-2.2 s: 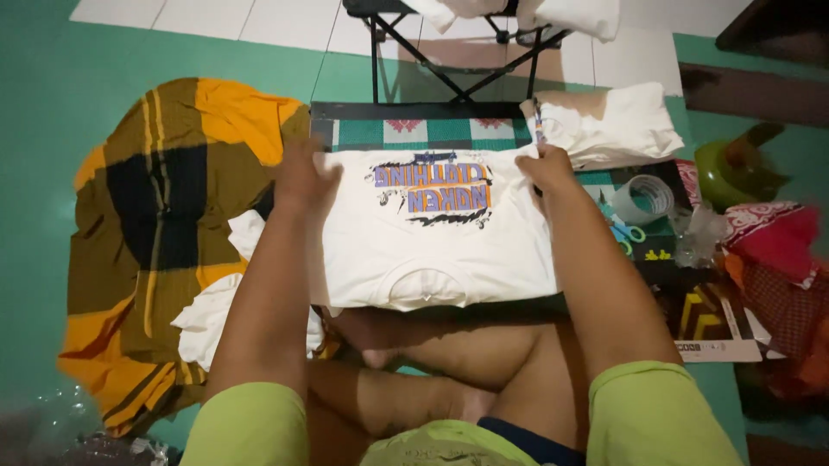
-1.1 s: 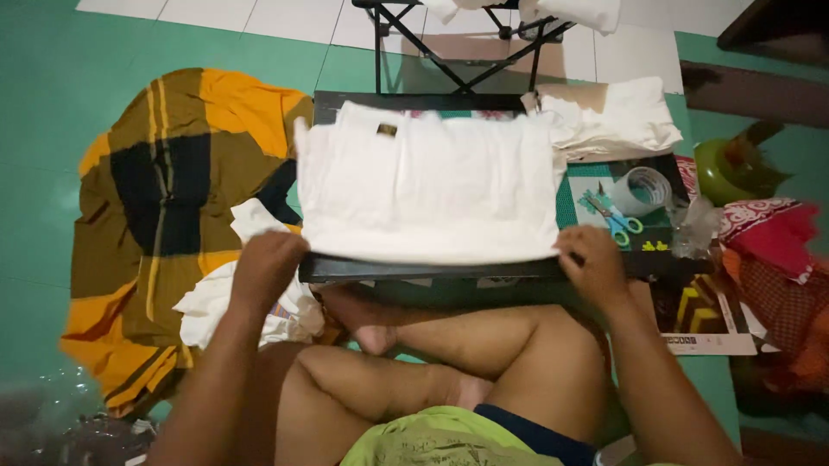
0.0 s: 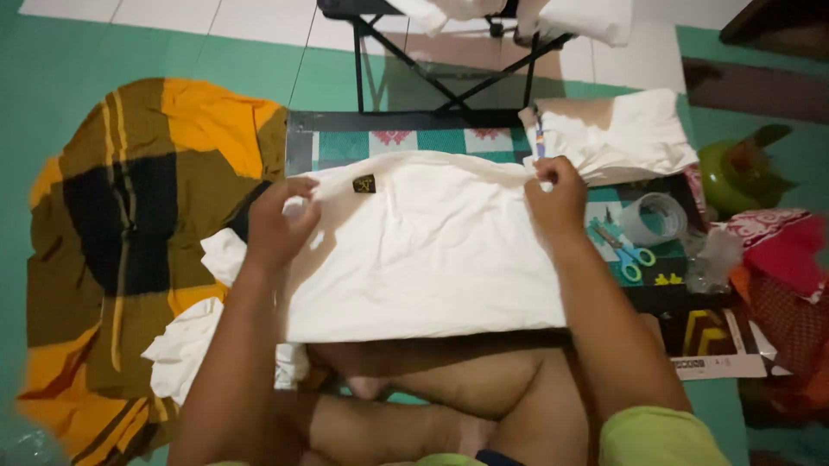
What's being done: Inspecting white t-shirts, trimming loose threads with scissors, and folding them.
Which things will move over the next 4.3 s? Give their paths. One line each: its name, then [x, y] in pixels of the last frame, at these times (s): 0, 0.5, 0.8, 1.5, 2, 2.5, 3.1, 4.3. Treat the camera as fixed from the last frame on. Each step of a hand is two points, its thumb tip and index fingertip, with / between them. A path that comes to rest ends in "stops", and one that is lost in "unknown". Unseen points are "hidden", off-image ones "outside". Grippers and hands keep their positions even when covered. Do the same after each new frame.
white printed t-shirt: [425, 249] [424, 247] [423, 249] [425, 249] [424, 249] [432, 246] [429, 244] [428, 271]
left hand: [317, 202]/[312, 196] [302, 234]/[303, 225] [302, 231]/[310, 226] [291, 220]/[296, 214] [269, 218]/[271, 212] [298, 161]/[283, 158] [279, 305]/[270, 314] [289, 315]/[282, 319]
right hand: [536, 183]/[541, 177] [555, 214]/[551, 181] [528, 216]/[523, 206] [552, 210]/[544, 200] [553, 216]/[551, 221] [550, 167]/[562, 176] [573, 296]/[582, 304] [557, 300]/[562, 305]

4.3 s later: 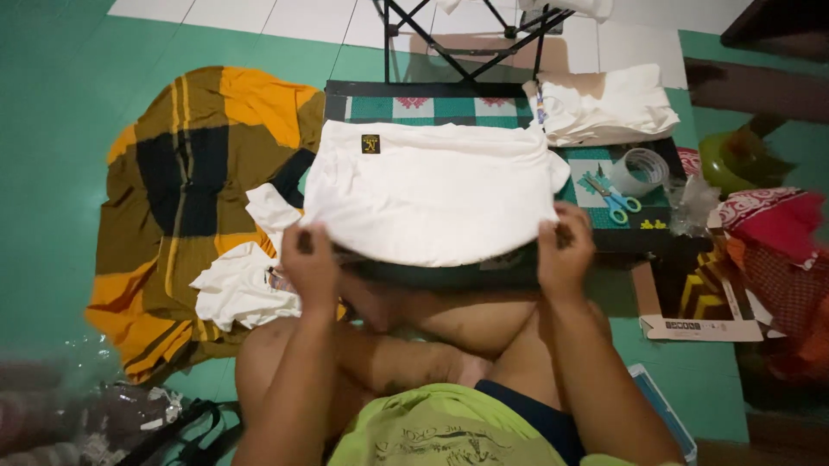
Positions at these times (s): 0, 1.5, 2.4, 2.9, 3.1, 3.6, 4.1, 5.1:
white printed t-shirt: [435, 192] [406, 233] [453, 56] [427, 194] [427, 195] [441, 193] [421, 196] [408, 147]
left hand: [319, 227]/[313, 231] [296, 222]/[316, 207] [357, 19]/[352, 14] [393, 285]/[378, 267] [410, 214]/[404, 202] [444, 195]/[434, 167] [405, 167]/[396, 158] [371, 145]/[351, 158]
right hand: [545, 219]/[548, 224] [489, 152]/[496, 154] [557, 34]/[558, 39] [491, 224]/[501, 222] [445, 182]/[468, 134] [503, 160]/[525, 158] [427, 142]/[449, 110] [453, 142]/[463, 146]

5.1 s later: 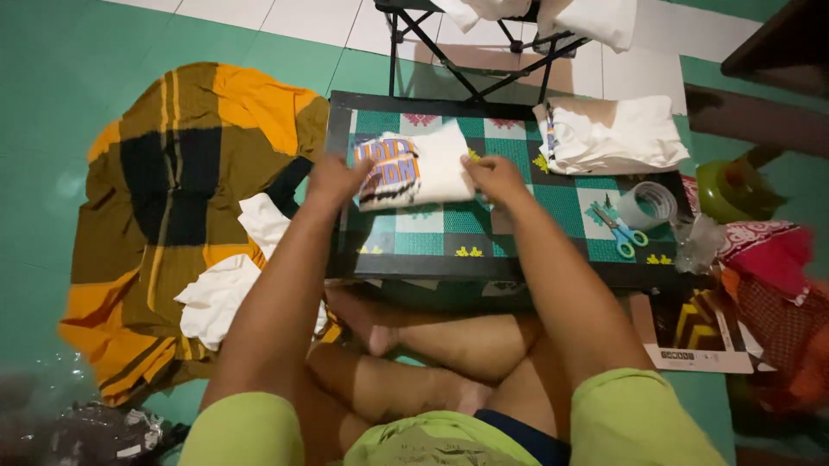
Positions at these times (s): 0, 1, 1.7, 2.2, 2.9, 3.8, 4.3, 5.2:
white printed t-shirt: [414, 168] [607, 128] stops
white printed t-shirt: [227, 287] [227, 287] [254, 295] [251, 319] [400, 325] [446, 329] [470, 354] [447, 333]
left hand: [376, 165]/[354, 176] [510, 166]/[500, 151] [250, 355]/[229, 318] [258, 258]/[255, 258] [231, 241]/[234, 246] [454, 396]/[438, 328] [422, 375]/[427, 376] [374, 274]/[382, 264]
right hand: [460, 165]/[470, 168] [618, 150]/[642, 130] [449, 237]/[461, 227] [440, 241]/[444, 231] [495, 279]/[500, 281] [522, 279]/[494, 267] [575, 297]/[560, 282] [555, 368]/[558, 328]

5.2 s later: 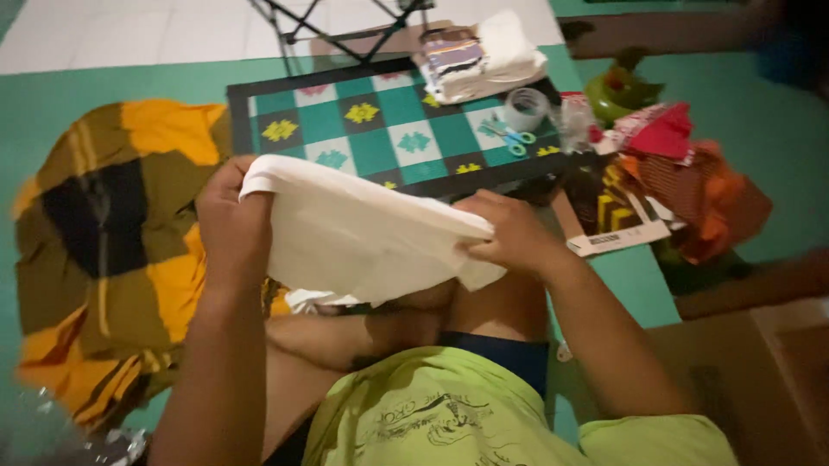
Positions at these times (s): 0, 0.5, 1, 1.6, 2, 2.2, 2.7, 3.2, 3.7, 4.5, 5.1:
white printed t-shirt: [363, 233] [326, 136] [288, 77] [377, 188] [383, 199] [371, 183] [326, 223] [342, 261] [384, 307] [396, 318] [401, 316]
left hand: [265, 177]/[274, 173] [92, 88]/[104, 89] outside [248, 309]/[254, 298] [317, 308]/[323, 308] [320, 304]/[327, 301] [358, 276]/[363, 251] [347, 295]/[353, 289] [362, 366]/[366, 351] [332, 348]/[331, 333] [338, 355]/[337, 330]
right hand: [468, 241]/[461, 206] [527, 23]/outside [576, 31]/[571, 10] [427, 132]/[422, 133] [421, 109]/[425, 106] [401, 76]/[400, 63] [357, 261]/[353, 254] [403, 285]/[394, 275] [462, 290]/[453, 294] [455, 299]/[449, 298] [471, 310]/[464, 299]

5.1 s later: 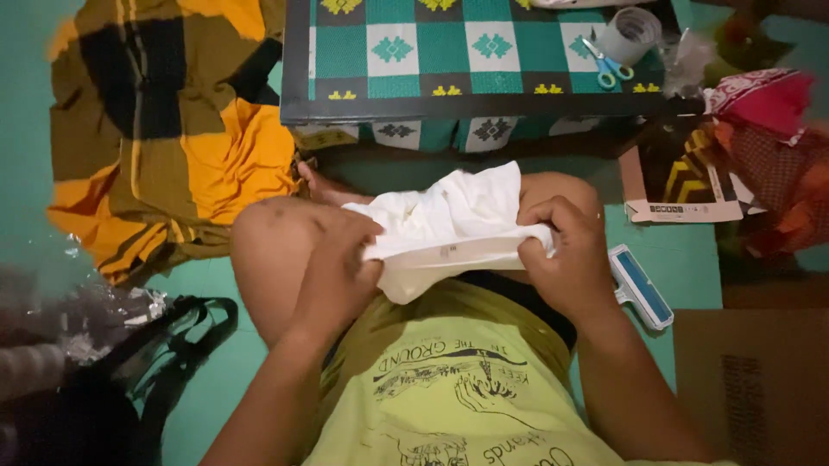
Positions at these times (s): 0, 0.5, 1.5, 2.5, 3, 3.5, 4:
left hand: [377, 253]/[380, 228] [390, 239]/[398, 240] [393, 245]/[401, 256] [384, 242]/[389, 245] [333, 198]/[305, 154] [424, 256]/[405, 222] [390, 233]/[407, 250]
right hand: [529, 238]/[526, 224] [549, 223]/[538, 222] [430, 270]/[424, 259] [444, 259]/[443, 257] [449, 251]/[447, 249] [455, 246]/[458, 238] [494, 225]/[503, 219]

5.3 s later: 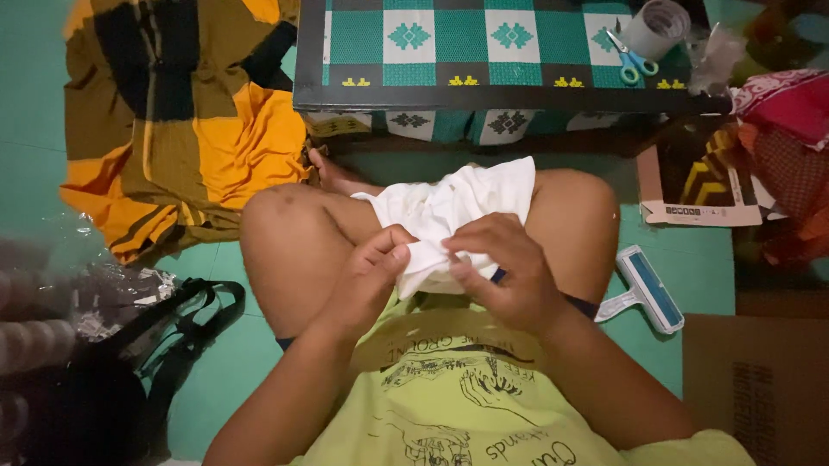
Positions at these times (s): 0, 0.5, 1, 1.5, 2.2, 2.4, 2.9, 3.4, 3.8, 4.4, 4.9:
white printed t-shirt: [447, 214] [444, 218] [448, 213] [450, 230] [444, 225] [441, 224] [443, 222] [442, 225] [439, 229] [441, 217] [458, 212]
blue-handled scissors: [631, 60] [631, 60] [631, 60] [631, 60] [602, 78] [601, 79] [592, 83] [536, 139] [512, 161] [464, 226] [425, 259]
left hand: [403, 247]/[410, 260] [405, 247]/[410, 262] [443, 271]/[439, 245] [419, 245]/[425, 241] [362, 218]/[371, 226] [368, 213]/[375, 222] [382, 210]/[390, 217] [388, 208]/[395, 208] [399, 208]/[404, 209] [403, 202]/[409, 204] [403, 202]/[408, 204]
right hand: [451, 265]/[449, 247] [441, 264]/[438, 264] [449, 246]/[450, 256] [457, 178]/[466, 178] [609, 87]/[622, 86] [604, 90]/[620, 83] [605, 101]/[599, 97] [542, 177]/[536, 150] [529, 184]/[521, 206] [477, 259]/[450, 218] [439, 277]/[411, 267]

